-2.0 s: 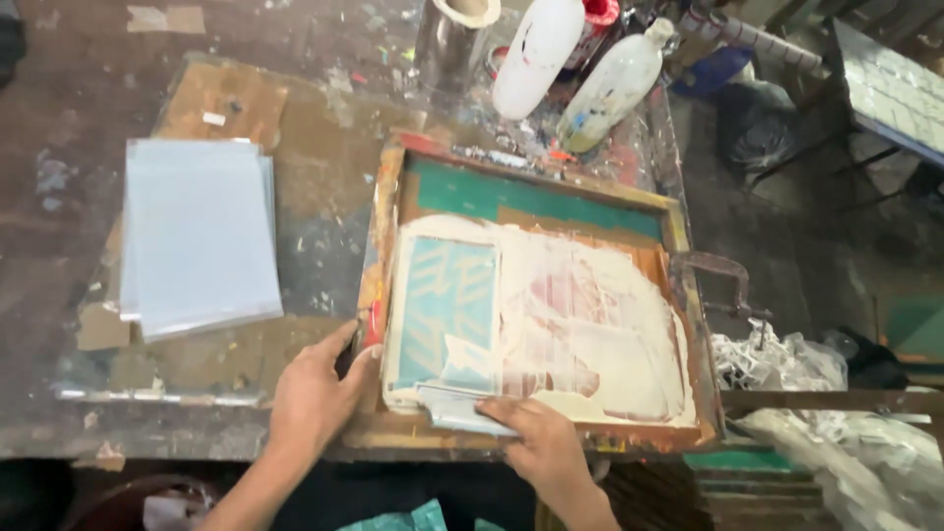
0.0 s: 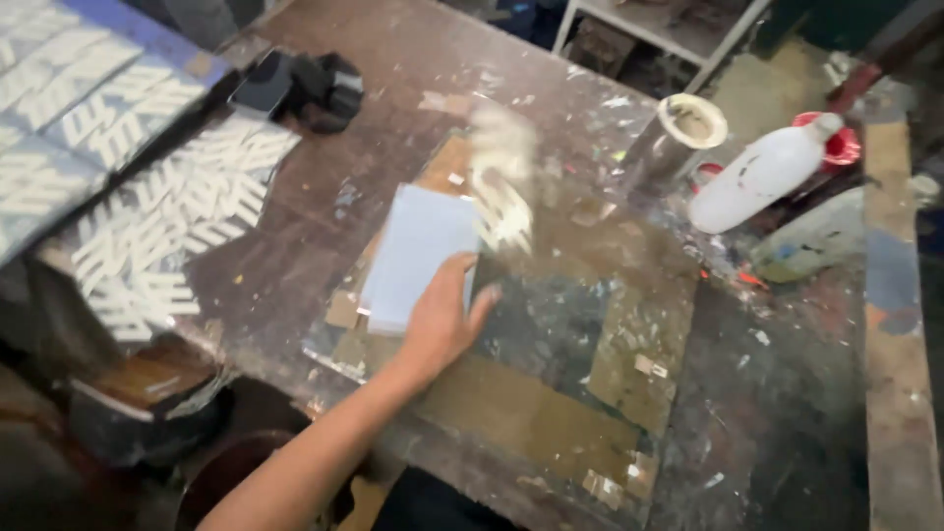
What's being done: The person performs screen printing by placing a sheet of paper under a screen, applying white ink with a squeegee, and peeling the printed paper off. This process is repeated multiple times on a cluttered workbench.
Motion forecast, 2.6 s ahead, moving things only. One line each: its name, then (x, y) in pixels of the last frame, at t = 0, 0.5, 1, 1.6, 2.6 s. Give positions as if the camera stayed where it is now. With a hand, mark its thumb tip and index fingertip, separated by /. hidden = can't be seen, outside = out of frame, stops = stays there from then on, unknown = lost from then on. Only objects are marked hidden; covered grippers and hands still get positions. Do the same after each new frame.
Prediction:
squeegee: hidden hidden hidden (612, 508) (567, 486)
clear plastic sheet: (501, 177) (439, 133) stops
clear plastic sheet: hidden (530, 344) (612, 377) hidden hidden
left hand: (485, 300)/(468, 274) (578, 443)/(569, 380) outside/(646, 447) (534, 387)/(516, 359) (512, 455)/(507, 395)

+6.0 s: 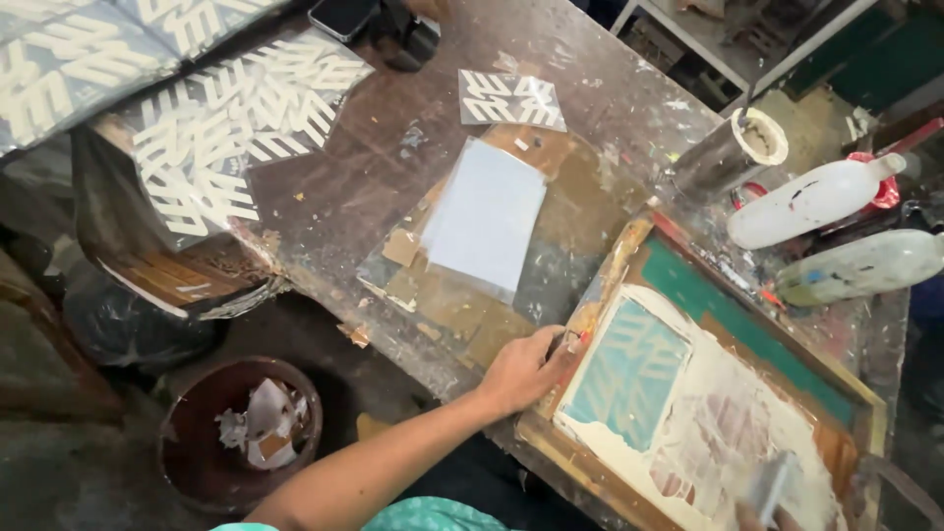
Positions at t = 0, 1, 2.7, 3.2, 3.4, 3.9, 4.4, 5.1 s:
wooden screen printing frame: (708, 406) (691, 404) hidden hidden hidden (897, 477) (906, 475) (703, 393)
squeegee: hidden (634, 338) hidden hidden hidden outside outside (601, 467)
clear plastic sheet: hidden hidden (629, 249) (668, 141) stops
clear plastic sheet: hidden hidden hidden (526, 284) (609, 323) (627, 369) (628, 373) hidden
left hand: (571, 344)/(563, 328) (618, 348)/(617, 318) (502, 273)/(492, 272) (529, 358)/(559, 327) (630, 438)/(638, 373) (617, 528)/(635, 448) (612, 521)/(640, 451) (544, 361)/(529, 327)

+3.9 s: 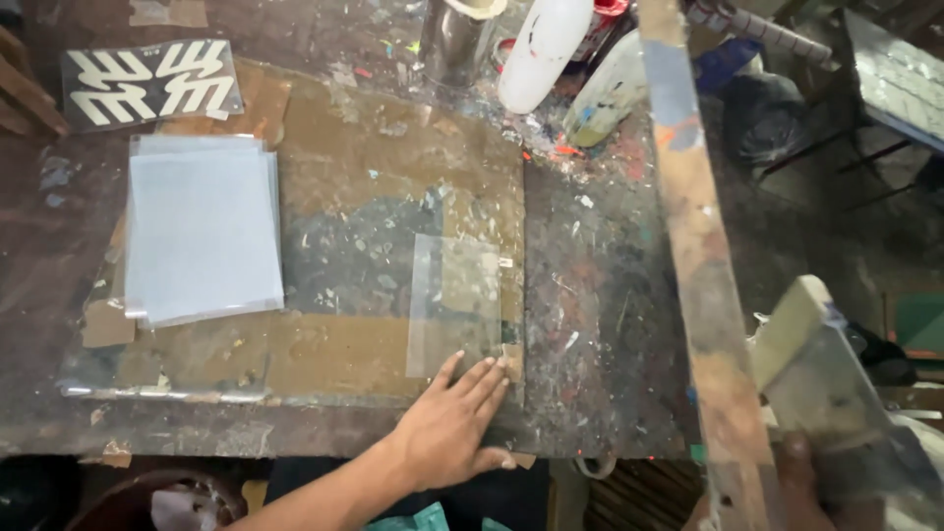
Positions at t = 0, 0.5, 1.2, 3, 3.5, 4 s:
wooden screen printing frame: (705, 273) (705, 274) (530, 293) hidden hidden hidden
squeegee: (819, 376) (836, 382) (473, 412) hidden hidden hidden
clear plastic sheet: (456, 307) (465, 313) hidden (414, 285) (79, 42) (79, 42)
clear plastic sheet: hidden hidden hidden hidden (245, 277) (459, 270)
left hand: (510, 456)/(501, 370) (504, 452)/(506, 372) (372, 345)/(344, 316) (351, 318)/(344, 320) (298, 339)/(306, 299) (515, 385)/(501, 314)
right hand: (803, 445)/(824, 420) (798, 450)/(828, 418) (510, 444)/(495, 404) unknown

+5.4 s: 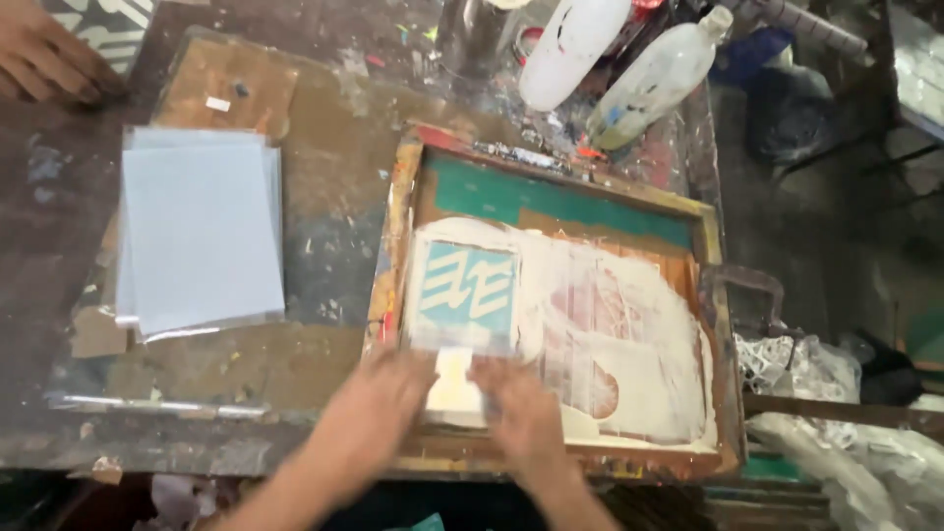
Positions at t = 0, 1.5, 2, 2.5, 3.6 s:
wooden screen printing frame: (553, 310) hidden hidden (652, 294) (553, 290)
squeegee: (460, 369) hidden hidden (750, 407) (465, 319)
clear plastic sheet: hidden (121, 66) (159, 44) (159, 44) hidden
clear plastic sheet: hidden (238, 247) (470, 258) (180, 80) (180, 80)
left hand: (424, 412)/(432, 372) (294, 331)/(275, 281) (527, 370)/(511, 305) (508, 437)/(503, 366) (427, 364)/(436, 329)

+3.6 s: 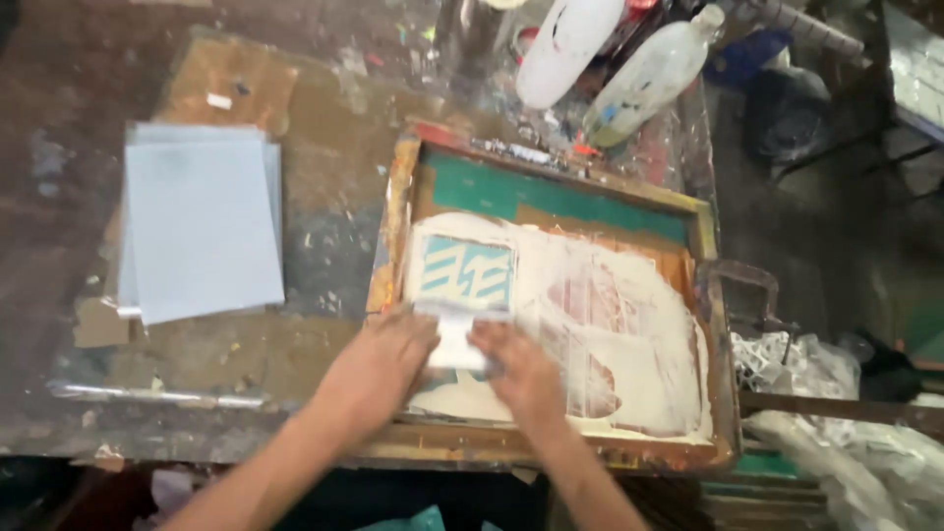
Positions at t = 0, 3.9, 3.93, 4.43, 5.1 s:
wooden screen printing frame: (549, 302) hidden hidden hidden (830, 328)
squeegee: (460, 332) hidden hidden hidden outside
clear plastic sheet: hidden (469, 316) (467, 312) (465, 295) (473, 311)
left hand: (421, 377)/(430, 342) (520, 448)/(513, 372) (520, 442)/(512, 369) (520, 417)/(511, 340) (509, 426)/(497, 349)

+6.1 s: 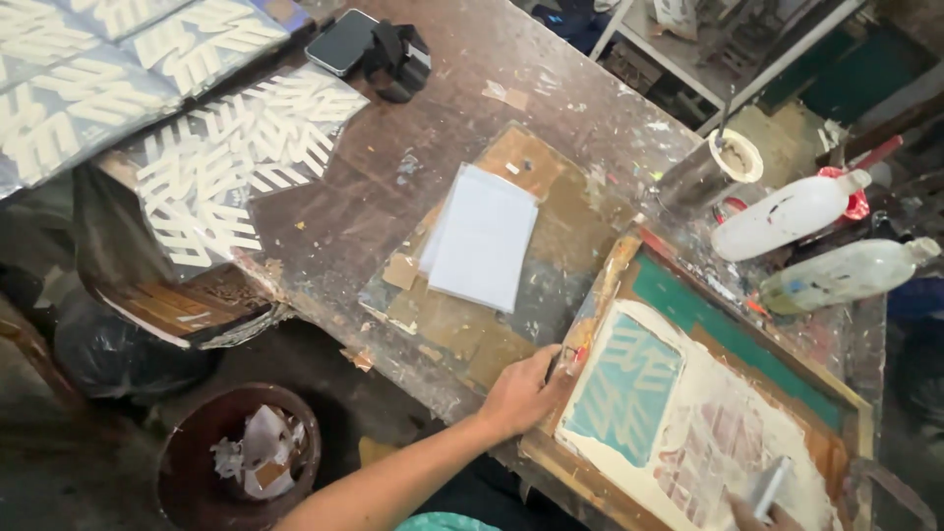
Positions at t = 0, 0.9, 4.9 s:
wooden screen printing frame: (701, 406) (932, 510) hidden
squeegee: (767, 487) outside hidden
clear plastic sheet: hidden (637, 396) (531, 122)
left hand: (572, 368)/(562, 348) (633, 523)/(629, 439) outside/(630, 463)
right hand: (727, 491)/(741, 495) outside unknown

